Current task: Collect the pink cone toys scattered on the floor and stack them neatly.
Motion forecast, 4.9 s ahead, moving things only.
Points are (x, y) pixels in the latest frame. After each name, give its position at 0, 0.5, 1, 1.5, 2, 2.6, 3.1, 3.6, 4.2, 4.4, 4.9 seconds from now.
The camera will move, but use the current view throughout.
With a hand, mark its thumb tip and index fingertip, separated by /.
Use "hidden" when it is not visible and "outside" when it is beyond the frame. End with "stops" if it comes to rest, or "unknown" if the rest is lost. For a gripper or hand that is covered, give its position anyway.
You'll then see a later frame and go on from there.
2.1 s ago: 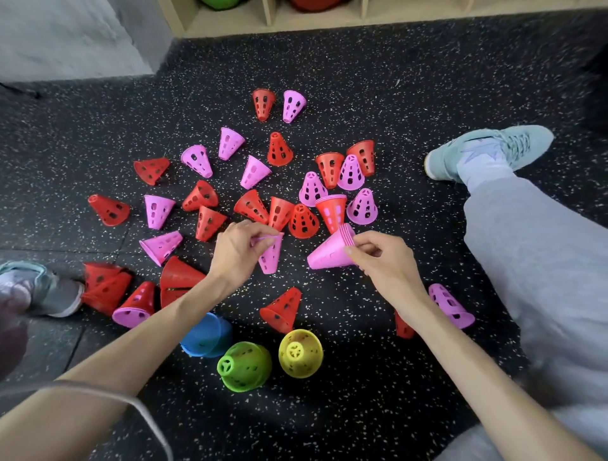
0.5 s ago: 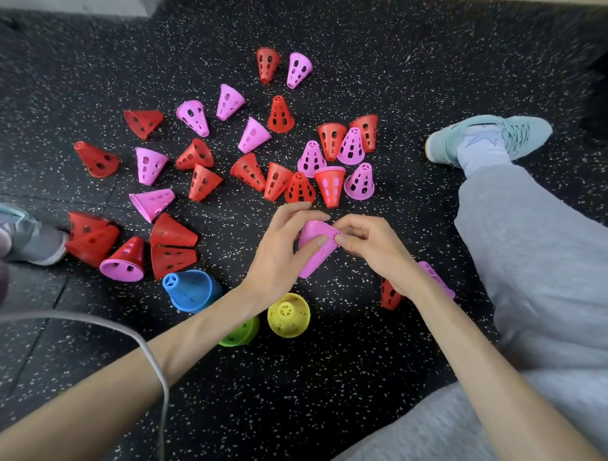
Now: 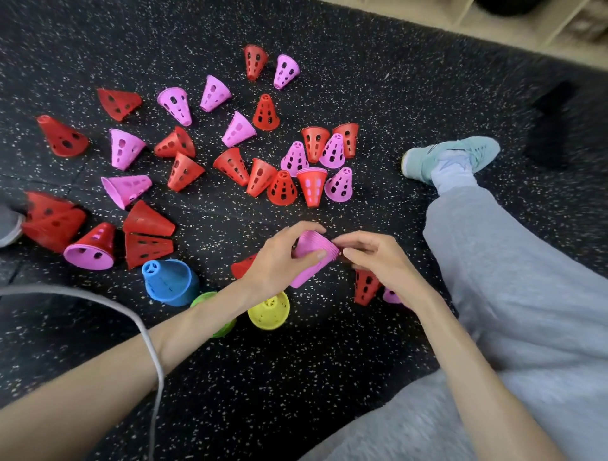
stack of pink cones: (313, 256) (320, 270) (318, 275) (314, 268) (312, 266) (306, 257) (310, 253) (305, 257) (308, 256) (306, 257) (304, 250)
pink cone: (392, 296) (399, 283) (387, 257) (341, 250) hidden hidden hidden hidden hidden hidden hidden
pink cone: (339, 185) (339, 185) (339, 185) (339, 185) (339, 185) (339, 185) (342, 187) (340, 183) (332, 213) (329, 209) (312, 231)
left hand: (324, 253)/(325, 231) (331, 270)/(334, 247) (329, 278)/(332, 255) (325, 271)/(317, 236) (323, 268)/(315, 233) (319, 266)/(308, 236) (323, 264)/(312, 232) (319, 266)/(307, 236) (321, 266)/(309, 234) (318, 266)/(306, 235) (317, 258)/(296, 230)
right hand: (345, 252)/(333, 241) (399, 292)/(392, 273) (410, 265)/(392, 241) (361, 253)/(363, 209) (333, 252)/(328, 217) (352, 198)/(344, 173) (355, 185)/(353, 166) (342, 193)/(345, 162) (343, 209)/(338, 198) (340, 200)/(335, 201) (322, 224)/(319, 225)

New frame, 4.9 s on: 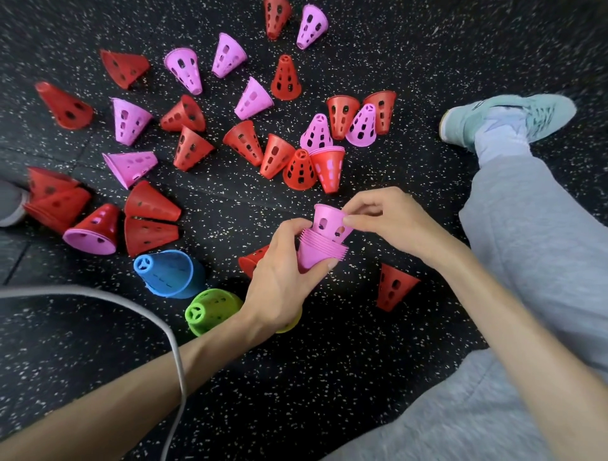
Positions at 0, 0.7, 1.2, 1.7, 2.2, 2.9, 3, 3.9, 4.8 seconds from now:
stack of pink cones: (319, 250) (312, 250) (330, 210) (352, 195) (353, 203) (370, 189) (374, 180) (351, 176) (355, 186)
pink cone: (328, 150) (328, 150) (328, 150) (328, 150) (338, 164) (318, 184) (315, 177) (327, 204) hidden
red cone: (328, 170) (328, 170) (328, 170) (328, 170) (327, 178) (326, 221) stops
left hand: (334, 260)/(311, 225) (332, 261)/(302, 220) (319, 205)/(316, 181) (330, 154)/(328, 136) (337, 165)/(334, 167) (315, 169)/(313, 173) (312, 162)/(310, 166) (327, 181)/(334, 177) (329, 133)/(332, 113)
right hand: (343, 220)/(339, 220) (323, 254)/(318, 247) (337, 208)/(336, 204) (362, 191)/(365, 194) (363, 201)/(363, 202) (382, 186)/(383, 187) (388, 180)/(391, 181) (354, 188)/(352, 177) (364, 192)/(372, 184)

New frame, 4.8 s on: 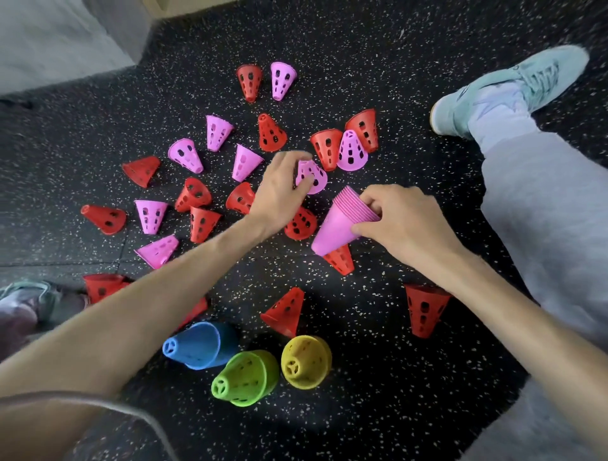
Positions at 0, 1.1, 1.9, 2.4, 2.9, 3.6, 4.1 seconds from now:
stack of pink cones: (342, 221) (361, 178) (290, 219) (247, 207) (202, 258) (137, 270) (140, 227)
pink cone: (311, 176) (286, 195) (275, 226) hidden hidden hidden hidden
pink cone: (158, 251) (158, 251) (158, 251) (158, 251) (175, 243) (175, 243) (140, 185)
left hand: (309, 175)/(307, 155) (264, 210)/(264, 200) (262, 244)/(247, 229) (168, 237)/(164, 221) (150, 264)/(143, 247) (151, 268)/(137, 252) (79, 221)/(81, 214)
right hand: (352, 226)/(359, 215) (370, 187)/(381, 182) (301, 228)/(306, 212) (254, 217)/(267, 177) (211, 268)/(214, 231) (143, 281)/(146, 243) (145, 231)/(161, 203)

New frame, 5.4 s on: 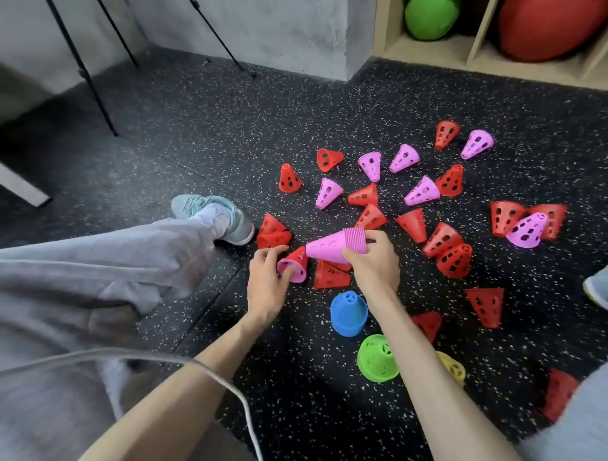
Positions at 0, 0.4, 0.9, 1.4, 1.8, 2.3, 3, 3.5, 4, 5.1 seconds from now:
stack of pink cones: (337, 246) (342, 254) (345, 257) (348, 256) (351, 253) (376, 237) (365, 234) (370, 236) (366, 245) (405, 237)
pink cone: (292, 270) (296, 270) (299, 272) (305, 262) (313, 246) (346, 211) hidden hidden hidden hidden
red cone: (297, 257) (293, 256) hidden hidden hidden (277, 268) stops
pink cone: (328, 193) (328, 193) (328, 193) (328, 193) (328, 193) (328, 193) (328, 193) (328, 193) (329, 193) (355, 216)
left hand: (294, 265)/(286, 248) (286, 276)/(288, 264) (287, 265)/(288, 265) (294, 253)/(293, 254) (302, 238)/(301, 238) (347, 236)/(342, 233) (354, 245)/(338, 217) (349, 229)/(346, 215) (330, 208)/(328, 186) (354, 228)/(351, 193)
right hand: (345, 250)/(360, 235) (351, 261)/(364, 245) (351, 262)/(365, 246) (354, 261)/(369, 246) (358, 259)/(373, 242) (379, 243)/(398, 234) (376, 240)/(392, 231) (376, 241)/(395, 232) (373, 251)/(389, 245) (411, 246)/(435, 235)

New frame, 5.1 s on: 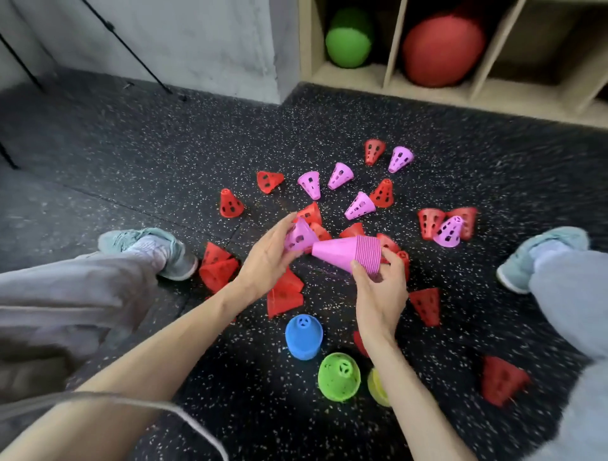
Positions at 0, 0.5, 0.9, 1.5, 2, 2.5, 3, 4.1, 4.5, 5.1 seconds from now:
stack of pink cones: (349, 254) (391, 259) (394, 279) (409, 290) (398, 277) (383, 273) (375, 268) (373, 259) (367, 235) (354, 232)
pink cone: (300, 237) (331, 250) hidden hidden hidden hidden hidden hidden hidden hidden
pink cone: (448, 231) (448, 231) (448, 231) (448, 231) (448, 231) (450, 232) (418, 254) (378, 240) hidden hidden
left hand: (300, 249)/(293, 215) (325, 261)/(327, 228) (377, 294)/(382, 261) (420, 313)/(424, 260) (409, 296)/(399, 253) (393, 292)/(381, 253) (387, 285)/(375, 247) (383, 273)/(363, 235) (381, 245)/(356, 207) (365, 243)/(343, 212)
right hand: (355, 262)/(375, 249) (400, 269)/(421, 253) (406, 294)/(422, 273) (426, 291)/(419, 278) (451, 258)/(444, 242) (458, 232)/(458, 210) (434, 241)/(431, 235) (392, 241)/(382, 231) (378, 224)/(368, 217) (369, 206)/(358, 197)

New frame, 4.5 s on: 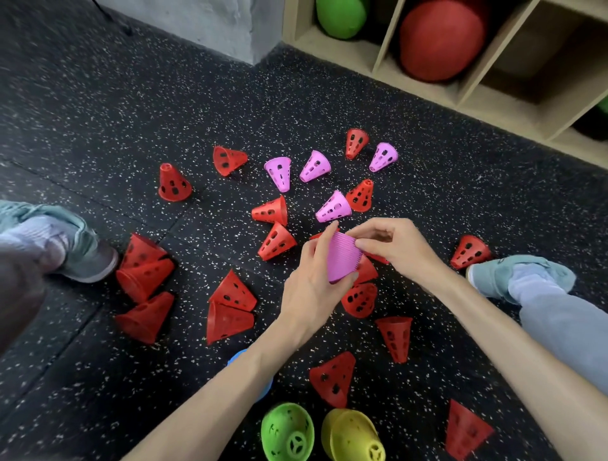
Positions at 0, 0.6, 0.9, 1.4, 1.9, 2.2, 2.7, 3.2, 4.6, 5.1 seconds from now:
stack of pink cones: (342, 257) (325, 245) (330, 246) (321, 250) (302, 242) (298, 239) (312, 215) (319, 194) (323, 182) (342, 194)
left hand: (358, 271)/(334, 220) (337, 260)/(315, 219) (339, 261)/(321, 219) (334, 263)/(310, 221) (317, 264)/(286, 204) (313, 263)/(279, 202) (304, 228)/(295, 186) (288, 180)/(275, 154) (312, 200)/(310, 171) (315, 180)/(317, 167)
right hand: (358, 244)/(347, 235) (346, 212)/(334, 199) (343, 213)/(335, 196) (351, 211)/(346, 195) (313, 231)/(304, 220) (301, 251)/(297, 217) (312, 219)/(320, 185) (319, 196)/(331, 171) (320, 184)/(336, 163) (340, 198)/(364, 179)

